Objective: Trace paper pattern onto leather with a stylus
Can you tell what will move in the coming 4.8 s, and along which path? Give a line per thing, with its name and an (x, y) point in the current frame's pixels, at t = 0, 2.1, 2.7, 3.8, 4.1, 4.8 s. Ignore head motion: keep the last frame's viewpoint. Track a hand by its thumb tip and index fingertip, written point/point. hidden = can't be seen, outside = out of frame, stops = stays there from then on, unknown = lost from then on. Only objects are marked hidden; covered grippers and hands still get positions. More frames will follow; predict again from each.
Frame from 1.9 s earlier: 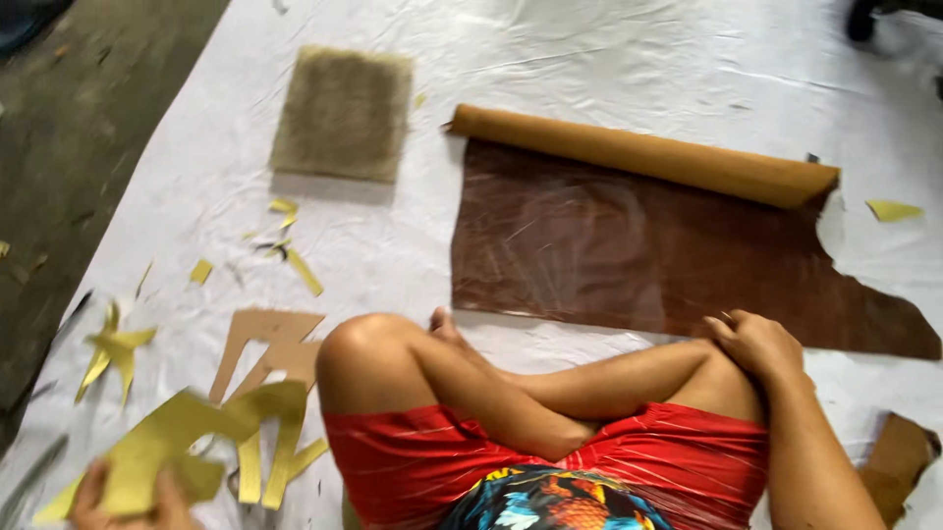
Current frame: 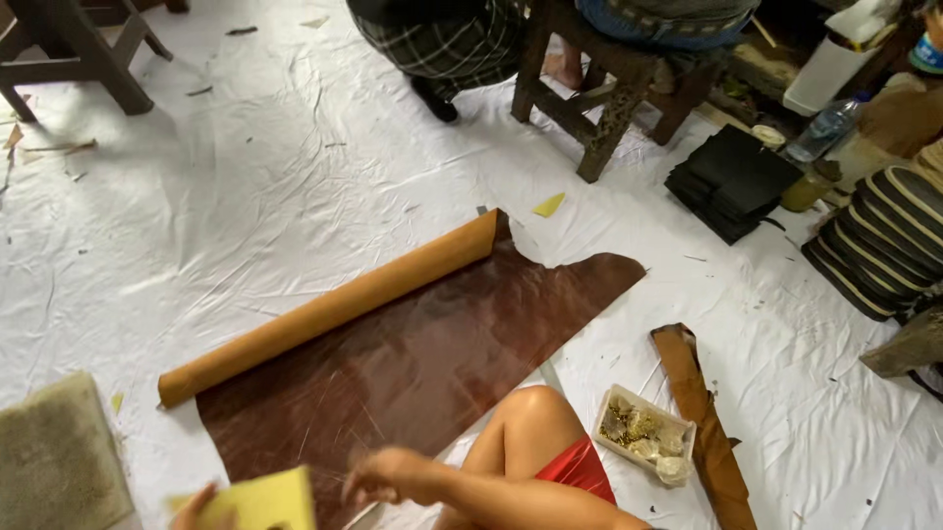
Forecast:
yellow notched paper pattern: (258, 505) (402, 379) (384, 436) (269, 441) stops
thin silver stylus: (359, 515) hidden hidden (294, 403) (294, 405) (294, 395)
right hand: (360, 455)/(355, 493) (424, 376)/(432, 386) (398, 427)/(410, 425) (284, 426)/(297, 423) (286, 429)/(296, 420) (289, 428)/(293, 402)

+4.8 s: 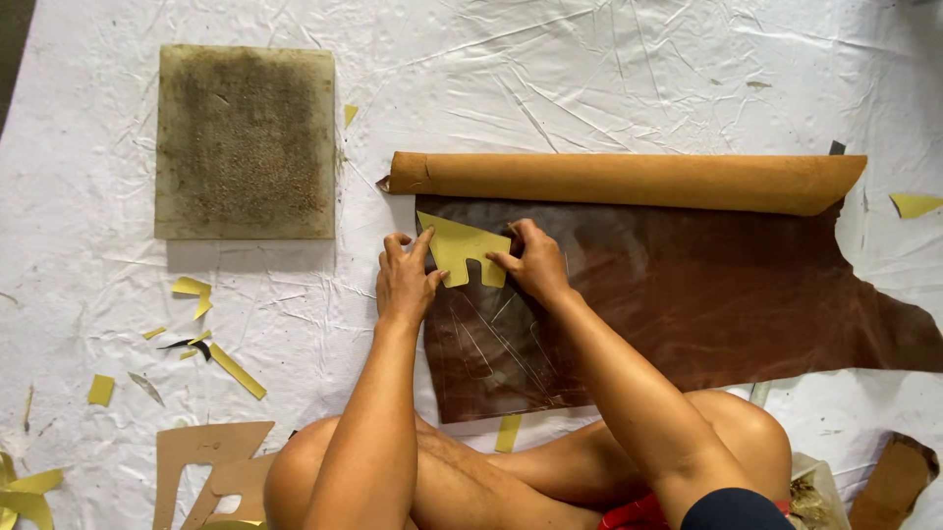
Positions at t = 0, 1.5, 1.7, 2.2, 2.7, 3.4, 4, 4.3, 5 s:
yellow notched paper pattern: (464, 249) (467, 249) (461, 246) (474, 241) (530, 232) (579, 340) (583, 331) (566, 341) (571, 347)
partly rolled brown leather hide: (641, 275) (641, 275) (641, 275) (641, 275) (619, 270) (588, 265) (572, 256) (580, 259) (586, 254)
thin silver stylus: (513, 228) hidden (547, 265) (561, 270) (579, 277) (622, 339) (622, 342) (608, 351) (601, 362)
left hand: (444, 275)/(430, 231) (442, 266)/(432, 263) (436, 262)/(427, 263) (450, 253)/(440, 260) (454, 254)/(427, 263) (407, 261)/(396, 244) (389, 262)/(394, 257) (416, 281)/(408, 263) (548, 430)/(532, 367)
right hand: (491, 258)/(507, 233) (507, 281)/(522, 242) (525, 270)/(553, 237) (473, 313)/(495, 264) (559, 260)/(555, 249) (607, 348)/(605, 347) (606, 351)/(608, 353) (592, 366)/(593, 368) (590, 371)/(589, 379)

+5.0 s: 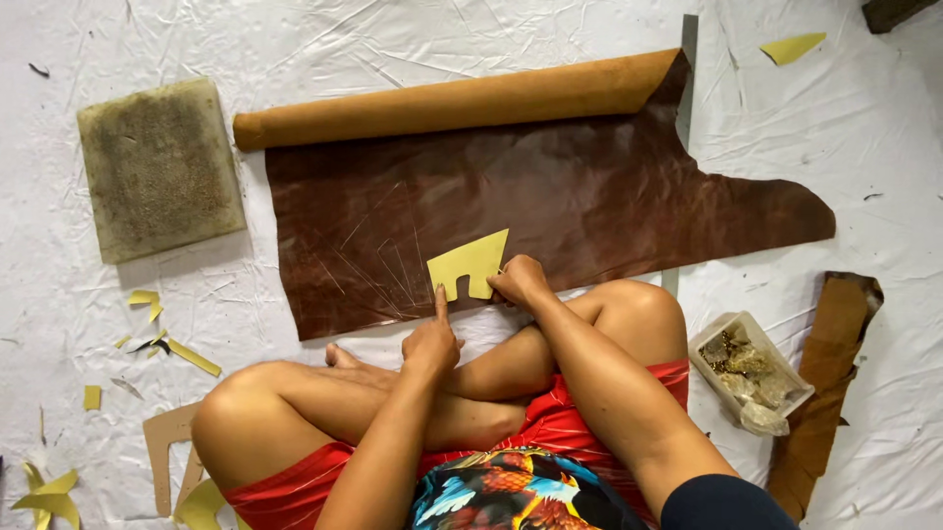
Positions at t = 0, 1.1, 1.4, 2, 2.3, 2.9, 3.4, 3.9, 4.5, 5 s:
thin silver stylus: (501, 271) (498, 292) (498, 291) (498, 290) (498, 290) (494, 278) stops
left hand: (462, 341)/(435, 289) (473, 343)/(443, 292) (474, 343)/(444, 292) (472, 341)/(440, 291) (473, 341)/(440, 291) (472, 343)/(439, 291) (473, 342)/(439, 292) (506, 325)/(480, 284) (500, 313)/(475, 272) (508, 319)/(481, 276)
right hand: (492, 282)/(496, 290) (499, 305)/(483, 258) (500, 306)/(484, 258) (500, 305)/(484, 257) (500, 306)/(484, 257) (496, 291)/(483, 250) stops

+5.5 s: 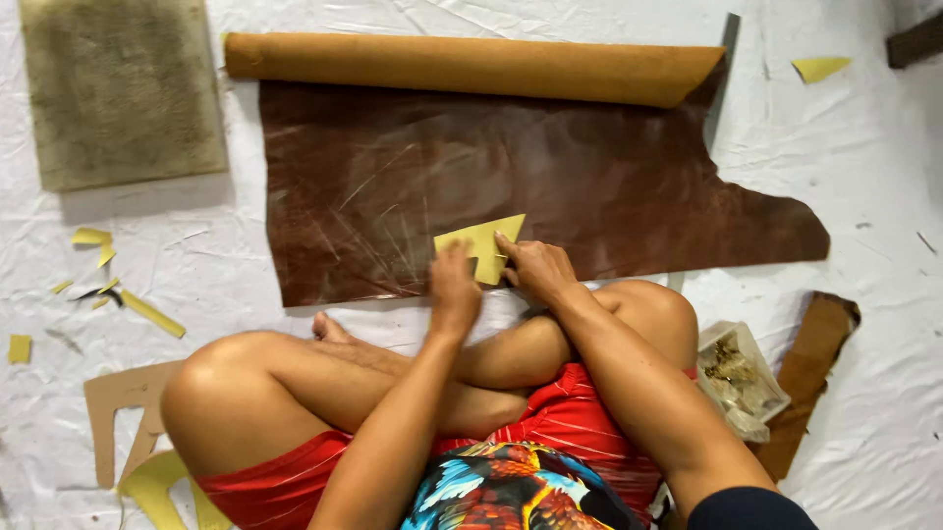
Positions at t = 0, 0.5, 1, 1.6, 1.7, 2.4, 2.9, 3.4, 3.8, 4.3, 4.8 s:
thin silver stylus: (504, 258) (504, 257) (501, 257) (499, 259) (500, 259) (501, 260) (499, 262) (499, 263) (505, 263) (506, 255) (442, 262)
left hand: (463, 264)/(471, 243) (481, 280)/(488, 251) (452, 264)/(455, 247) (450, 268)/(439, 230) (451, 268)/(439, 229) (424, 262)/(409, 229) (445, 274)/(391, 235) (449, 273)/(426, 235) (482, 281)/(473, 249) (481, 280)/(478, 249) (493, 286)/(488, 257)
right hand: (506, 273)/(494, 238) (505, 272)/(493, 236) (498, 268)/(494, 237) (496, 269)/(494, 236) (496, 269)/(494, 236) (497, 272)/(495, 238) (496, 273)/(494, 239) (496, 274)/(494, 239) (499, 274)/(493, 240) (505, 256)/(504, 229) (449, 255)/(444, 258)

